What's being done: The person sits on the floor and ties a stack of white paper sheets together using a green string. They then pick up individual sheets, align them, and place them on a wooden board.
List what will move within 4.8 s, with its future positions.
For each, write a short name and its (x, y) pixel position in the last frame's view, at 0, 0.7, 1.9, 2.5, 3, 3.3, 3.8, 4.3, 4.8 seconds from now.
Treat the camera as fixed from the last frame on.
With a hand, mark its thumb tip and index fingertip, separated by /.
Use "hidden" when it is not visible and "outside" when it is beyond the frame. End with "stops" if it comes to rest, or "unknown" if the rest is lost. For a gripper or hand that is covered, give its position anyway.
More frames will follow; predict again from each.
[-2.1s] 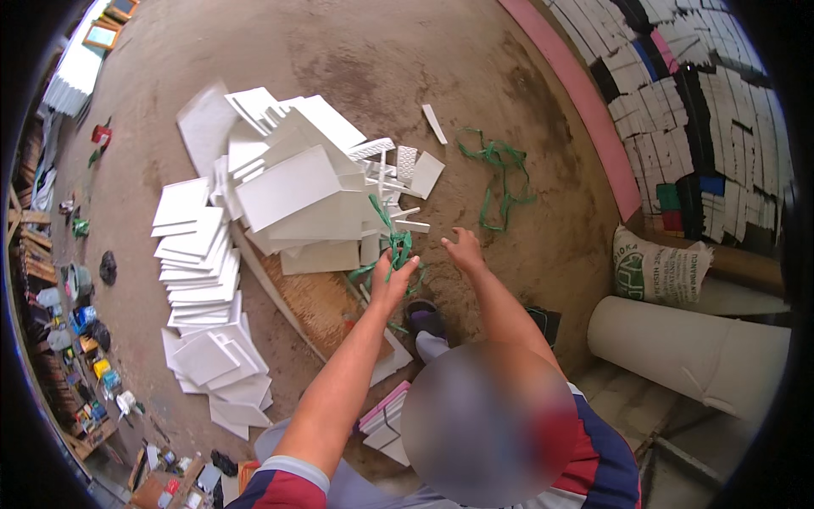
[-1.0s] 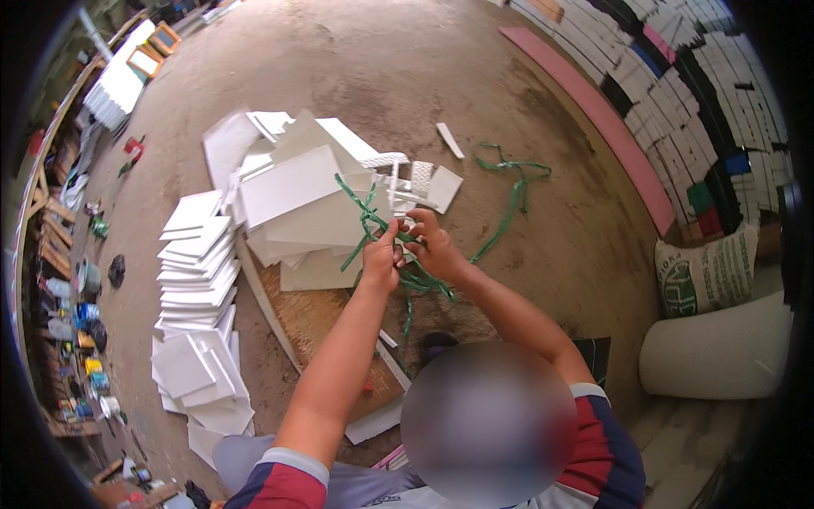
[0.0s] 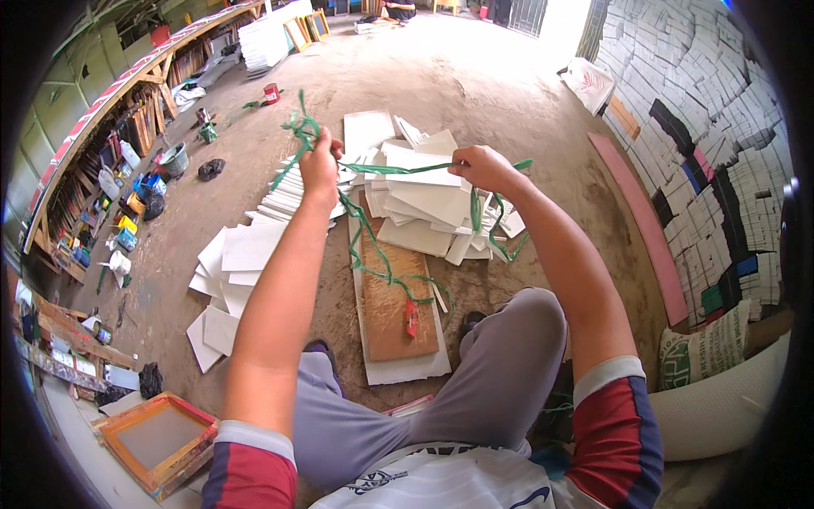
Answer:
tangled green plastic string: (350, 197) (360, 220) (406, 278) (404, 251) (401, 239) (418, 252) (428, 239) (386, 234) (374, 237)
loose green plastic string: (496, 223) (485, 222) (558, 254) (506, 232) (486, 245) (509, 249) (508, 218) stops
left hand: (322, 128)/(338, 146) (349, 160)/(364, 180) (412, 245)/(403, 264) (396, 214)/(404, 219) (376, 201)/(391, 203) (399, 254)/(389, 257) (422, 196)/(433, 202) (377, 162)/(387, 174) (358, 189)/(365, 205)
right hand: (452, 171)/(456, 169) (444, 177)/(452, 175) (535, 250)/(537, 242) (464, 180)/(465, 174) (455, 203)/(441, 197) (476, 195)/(475, 196) (464, 211)/(463, 209) (387, 178)/(388, 172) (376, 200)/(376, 199)

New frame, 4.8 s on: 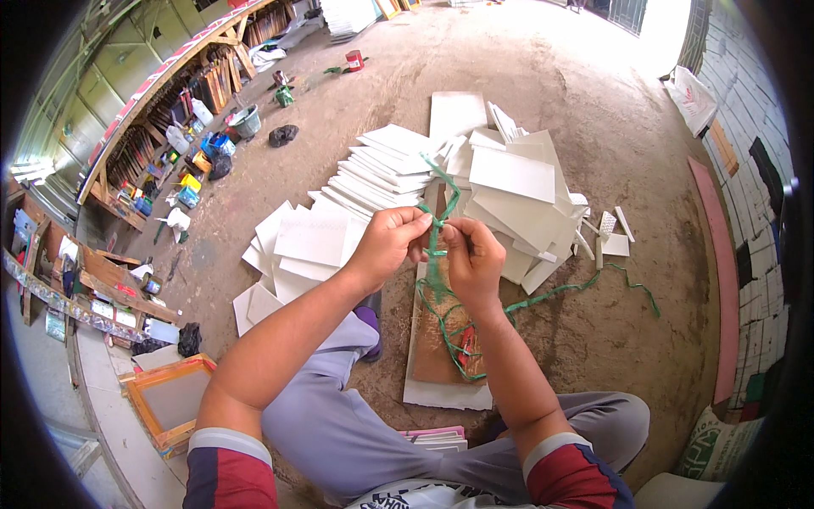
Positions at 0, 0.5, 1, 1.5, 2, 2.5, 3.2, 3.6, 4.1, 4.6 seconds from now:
tangled green plastic string: (438, 277) (444, 282) (437, 293) (461, 299) (472, 295) (466, 296) (465, 306) (464, 315) (459, 301) (455, 313)
left hand: (427, 215)/(433, 235) (436, 238)/(435, 232) (442, 226)/(442, 237) (462, 229)/(462, 227) (467, 243)/(466, 236) (473, 242)/(472, 239) (467, 235)/(467, 239) (471, 249)/(465, 256) (454, 233)/(447, 237) (453, 241)/(445, 246)
right hand: (449, 230)/(450, 228) (453, 232)/(447, 245) (456, 240)/(458, 235) (471, 237)/(476, 232) (477, 241)/(480, 242) (482, 242)/(487, 242) (487, 251)/(486, 243) (481, 260)/(486, 256) (461, 258)/(470, 252) (472, 253)/(476, 252)

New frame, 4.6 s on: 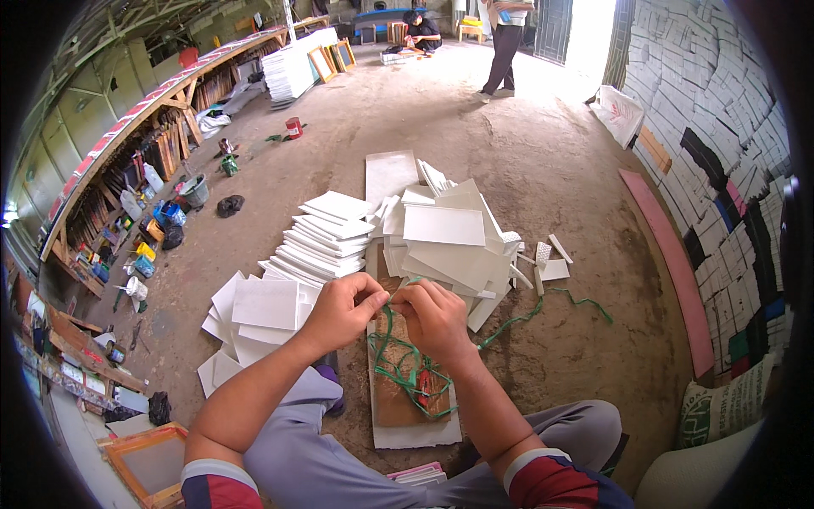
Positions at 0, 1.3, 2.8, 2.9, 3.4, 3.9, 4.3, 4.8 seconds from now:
left hand: (385, 293)/(379, 299) (388, 281)/(391, 292) (379, 269)/(389, 282) (393, 285)/(396, 296) (360, 259)/(382, 272) (380, 265)/(392, 267) (396, 286)/(392, 281) (393, 289)/(383, 289)

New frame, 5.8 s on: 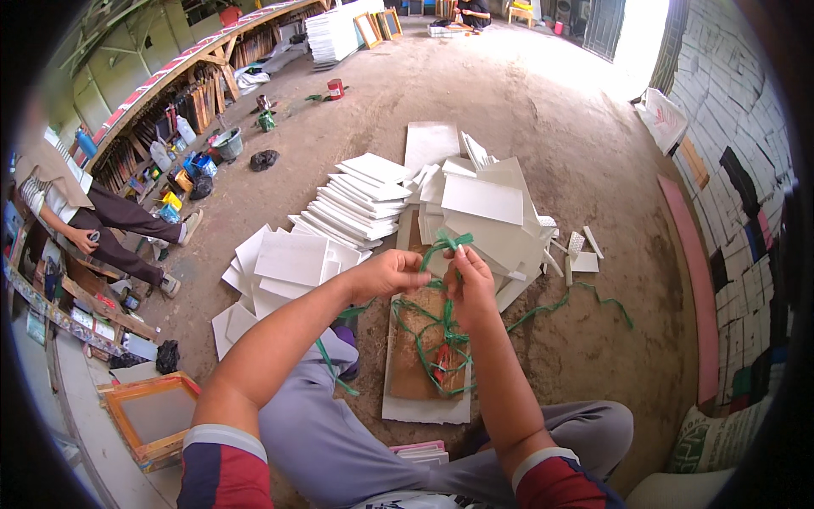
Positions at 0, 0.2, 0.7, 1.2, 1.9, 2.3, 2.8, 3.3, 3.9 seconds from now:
left hand: (429, 265)/(426, 274) (415, 239)/(413, 253) (428, 255)/(432, 260) (434, 254)/(435, 253) (425, 248)/(418, 244) (404, 233)/(406, 230) (433, 253)/(436, 254) (436, 256)/(431, 259) (407, 252)/(398, 258)
right hand: (462, 247)/(448, 257) (480, 243)/(468, 249) (478, 245)/(468, 257) (449, 266)/(433, 273) (496, 245)/(493, 253) (525, 242)/(525, 246) (438, 263)/(438, 252) (442, 270)/(444, 263) (496, 248)/(499, 253)

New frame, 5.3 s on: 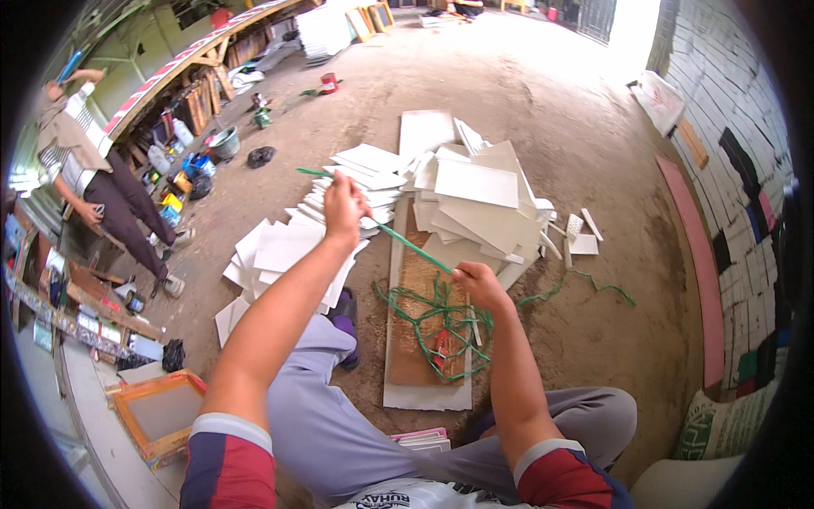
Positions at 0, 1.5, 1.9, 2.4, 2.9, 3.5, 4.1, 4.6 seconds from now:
left hand: (336, 168)/(352, 187) (463, 250)/(462, 254) (460, 240)/(467, 253) (451, 236)/(457, 249) (461, 240)/(461, 251) (455, 251)/(452, 260) (452, 245)/(458, 247) (454, 242)/(458, 244)
right hand: (452, 273)/(455, 277) (464, 240)/(465, 248) (466, 236)/(464, 239) (463, 239)/(456, 235) (469, 240)/(469, 243) (459, 248)/(464, 247) (459, 245)/(461, 244) (470, 239)/(469, 246)

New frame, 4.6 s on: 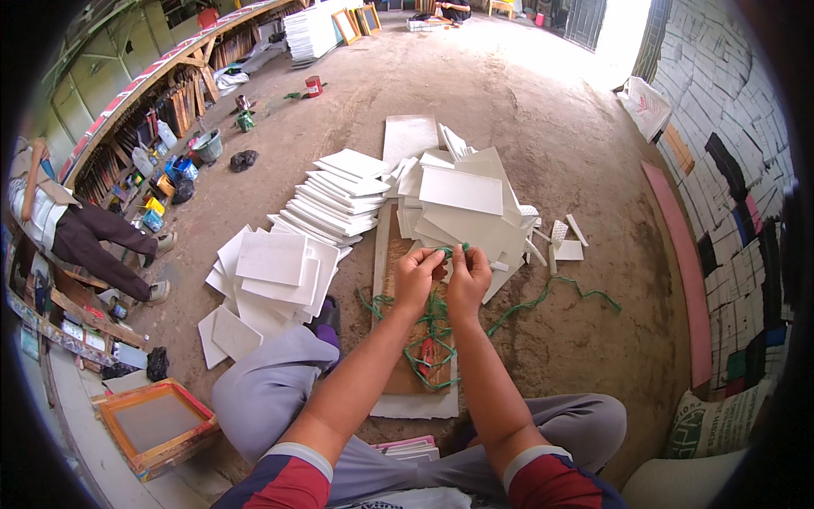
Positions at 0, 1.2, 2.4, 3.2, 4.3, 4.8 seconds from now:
left hand: (440, 251)/(443, 252) (435, 248)/(443, 253) (433, 258)/(436, 255) (427, 266)/(430, 260) (422, 264)/(427, 265) (426, 255)/(428, 255)
right hand: (456, 248)/(455, 255) (447, 269)/(447, 262) (445, 254)/(444, 263) (435, 258)/(430, 262) (433, 262)/(430, 267) (434, 257)/(428, 259)

